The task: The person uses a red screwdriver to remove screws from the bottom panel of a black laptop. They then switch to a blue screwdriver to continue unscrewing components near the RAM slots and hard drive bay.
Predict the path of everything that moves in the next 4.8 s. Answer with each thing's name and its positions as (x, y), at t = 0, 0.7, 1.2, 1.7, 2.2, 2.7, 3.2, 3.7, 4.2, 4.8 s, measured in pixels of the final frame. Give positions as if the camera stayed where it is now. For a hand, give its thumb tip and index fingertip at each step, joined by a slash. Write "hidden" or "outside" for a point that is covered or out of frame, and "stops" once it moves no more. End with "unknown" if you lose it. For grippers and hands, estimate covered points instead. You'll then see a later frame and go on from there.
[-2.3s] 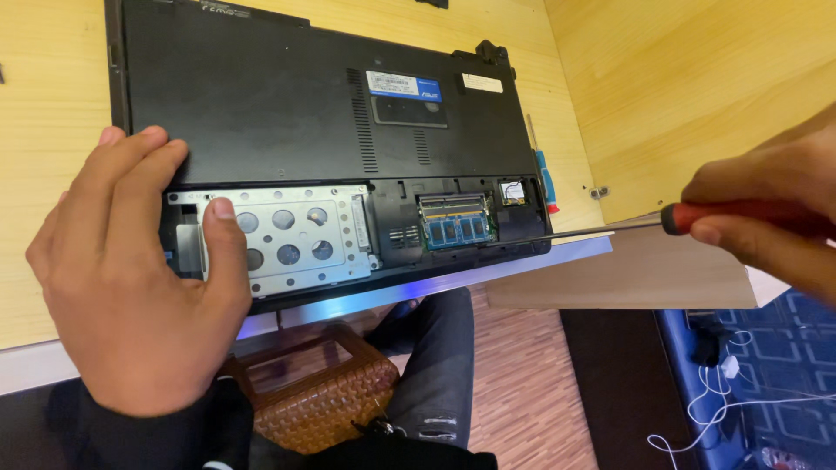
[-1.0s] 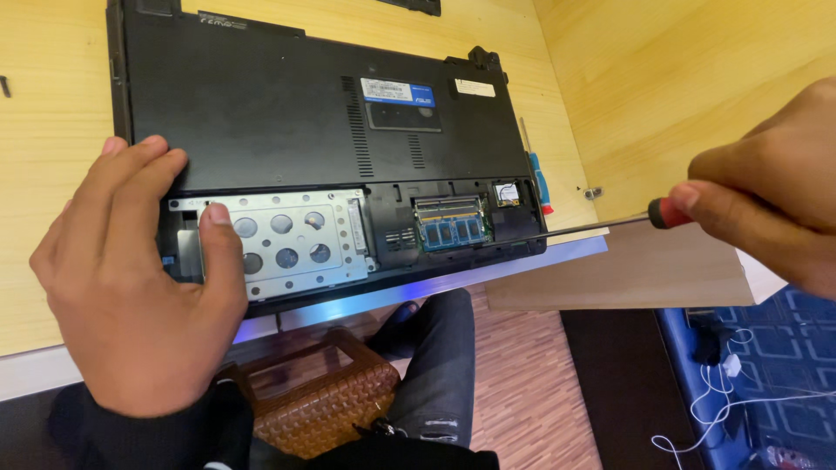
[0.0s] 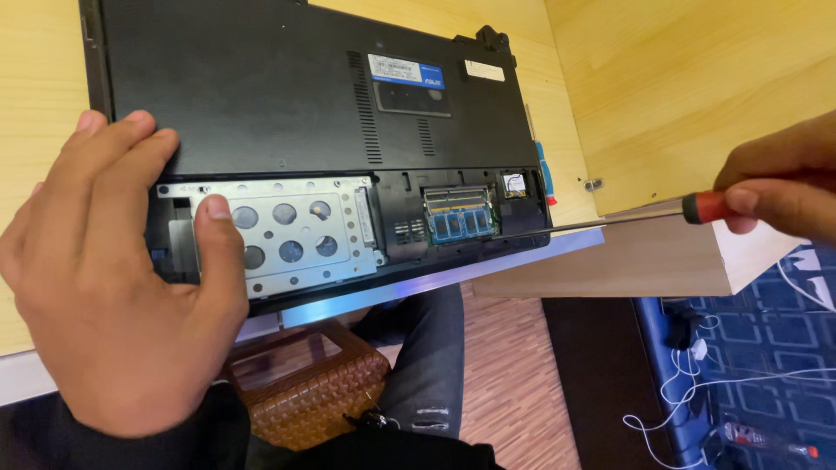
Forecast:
red-handled screwdriver: (692, 209) (680, 217) (669, 214) (673, 219) (671, 232) (667, 227) (673, 244) (670, 238) (658, 258) (673, 224)
left hand: (197, 198)/(166, 146) (187, 200)/(164, 148) (188, 206)/(170, 151) (189, 206)/(171, 151) (189, 207)/(166, 152) (188, 208)/(166, 152) (187, 209)/(167, 152) (193, 213)/(170, 158) (191, 210)/(174, 157) (195, 211)/(178, 159)
right hand: (723, 201)/(729, 245) (688, 203)/(728, 243) (679, 195)/(734, 225) (680, 213)/(740, 225) (669, 233)/(711, 232) (679, 263)/(700, 195) (675, 243)/(743, 253) (685, 260)/(709, 228) (669, 265)/(699, 237) (694, 230)/(732, 225)

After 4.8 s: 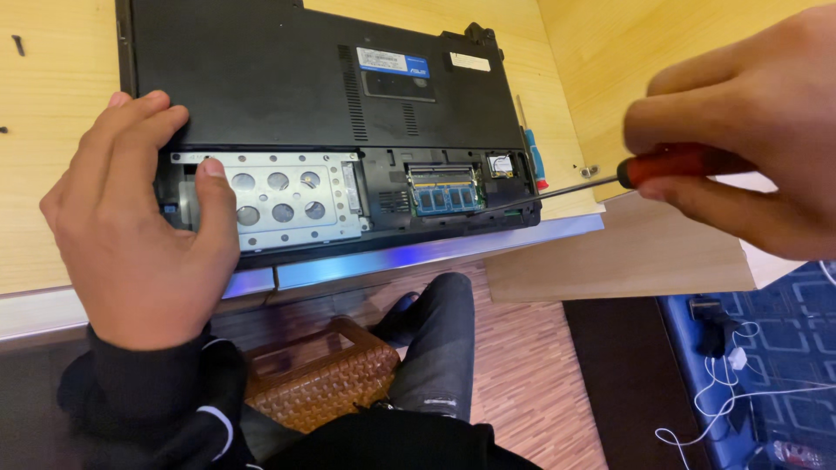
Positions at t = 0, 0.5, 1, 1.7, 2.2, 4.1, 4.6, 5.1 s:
red-handled screwdriver: (627, 174) (630, 176) (632, 177) (619, 175) (622, 173) hidden (631, 293) (606, 316)
left hand: (195, 167)/(180, 121) (193, 166)/(178, 121) (194, 166)/(179, 121) (192, 168)/(177, 122) (191, 167)/(176, 122) (440, 226)/(434, 211) (448, 204)/(454, 224) (428, 170)/(408, 178)
right hand: (646, 177)/(681, 169) (630, 181)/(696, 168) (638, 171)/(709, 174) (643, 194)/(670, 146) (628, 184)/(679, 151) unknown

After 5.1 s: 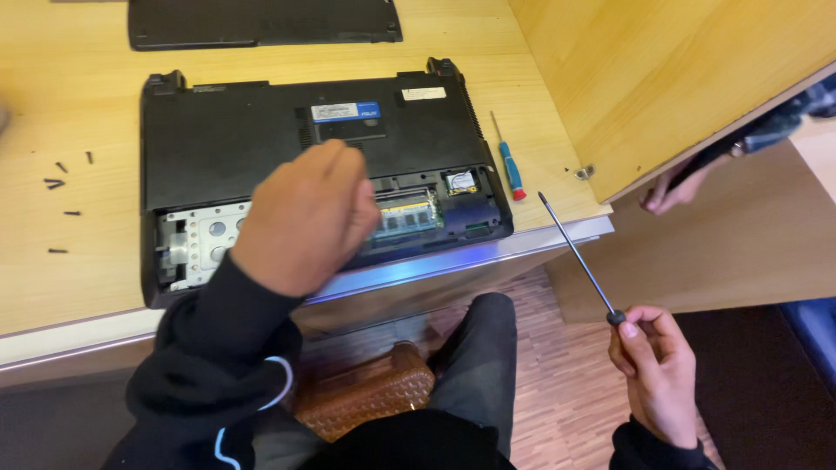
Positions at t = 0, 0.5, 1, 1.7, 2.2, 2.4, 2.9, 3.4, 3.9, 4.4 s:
red-handled screwdriver: (615, 317) (537, 301) (534, 306) (573, 300) (575, 317) (581, 319) (537, 275) (482, 239) (450, 212) (442, 211)
left hand: (365, 191)/(348, 200) (38, 266)/(39, 260) (19, 263)/(23, 247) (90, 275)/(92, 261) (256, 280)/(231, 250) (266, 291)/(210, 238) (233, 284)/(206, 250) (300, 267)/(291, 248) (292, 268)/(280, 251) (290, 265)/(285, 250)
right hand: (626, 326)/(627, 322) (545, 309)/(546, 305) (541, 317)/(540, 310) (576, 315)/(563, 302) (562, 325)/(568, 315) (557, 320)/(562, 311) (539, 277)/(527, 272) (472, 243)/(480, 236) (437, 206)/(460, 204) (422, 211)/(450, 207)

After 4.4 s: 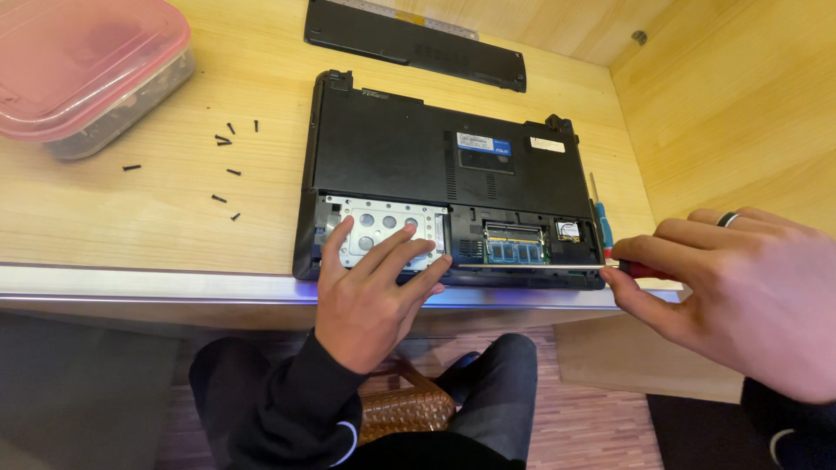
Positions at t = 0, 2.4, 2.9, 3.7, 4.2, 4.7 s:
red-handled screwdriver: (622, 266) (505, 194) (539, 191) (470, 190) (536, 199) (557, 195)
left hand: (443, 276)/(448, 263) (536, 216)/(510, 183) (555, 209)/(556, 159) (527, 160)/(488, 174) (554, 195)/(579, 163) (565, 205)/(601, 145)

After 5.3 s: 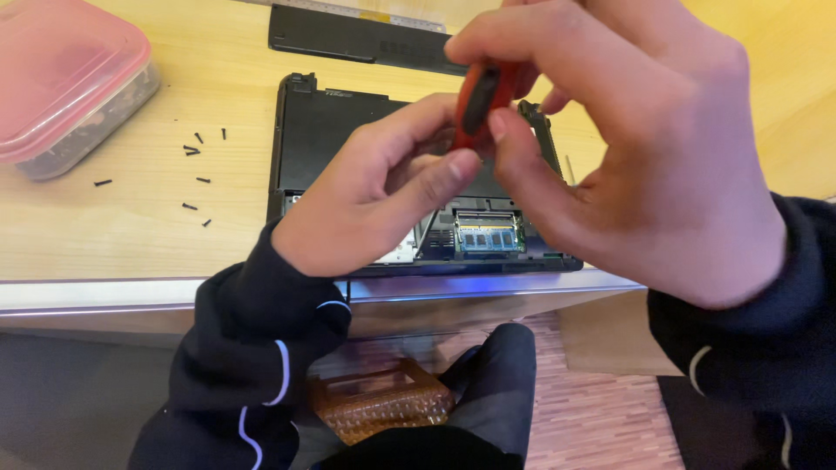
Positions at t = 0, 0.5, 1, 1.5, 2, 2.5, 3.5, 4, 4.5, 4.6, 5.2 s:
red-handled screwdriver: (464, 149) (461, 179) (445, 167) (439, 164) (457, 160) (235, 87) outside (45, 444) (129, 421) (164, 406) (319, 309)
left hand: (479, 160)/(505, 128) (502, 187)/(487, 151) (499, 170)/(472, 113) (489, 167)/(444, 143) (495, 184)/(487, 127) (244, 64)/(192, 23) outside unknown
right hand: (509, 95)/(466, 62) (458, 122)/(504, 86) (471, 110)/(450, 85) (441, 102)/(482, 61) (495, 132)/outside (432, 238)/(434, 187) (332, 174)/(334, 175) (605, 175)/(605, 174) (602, 172)/(601, 171) (589, 173)/(587, 171) (494, 268)/(492, 210)

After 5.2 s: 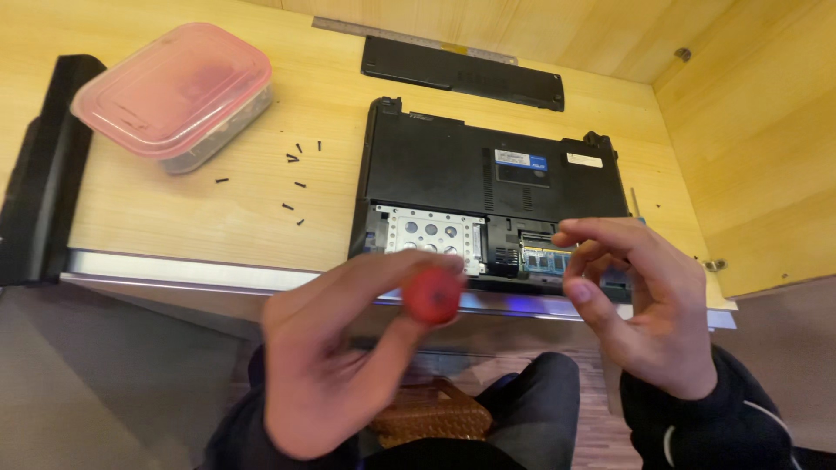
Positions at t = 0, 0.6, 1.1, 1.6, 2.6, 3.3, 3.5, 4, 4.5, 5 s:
red-handled screwdriver: (432, 294) (575, 169) (586, 143) (578, 138) (561, 148) (557, 144) (559, 144) (562, 139) (560, 141) (571, 136)
left hand: (435, 293)/(446, 269) (525, 208)/(530, 166) (484, 214)/(490, 210) (482, 210)/(486, 212) (482, 212)/(486, 214) (480, 211)/(486, 214) (480, 213)/(487, 214) (482, 214)/(486, 214) (482, 213)/(485, 213) (379, 165)/(390, 161)
right hand: (567, 280)/(567, 228) (608, 154)/(624, 120) (627, 108)/(654, 67) (612, 103)/(635, 72) (574, 120)/(602, 82) (571, 117)/(599, 76) (573, 122)/(603, 79) (581, 104)/(611, 67) (574, 121)/(609, 85) (577, 82)/(663, 120)

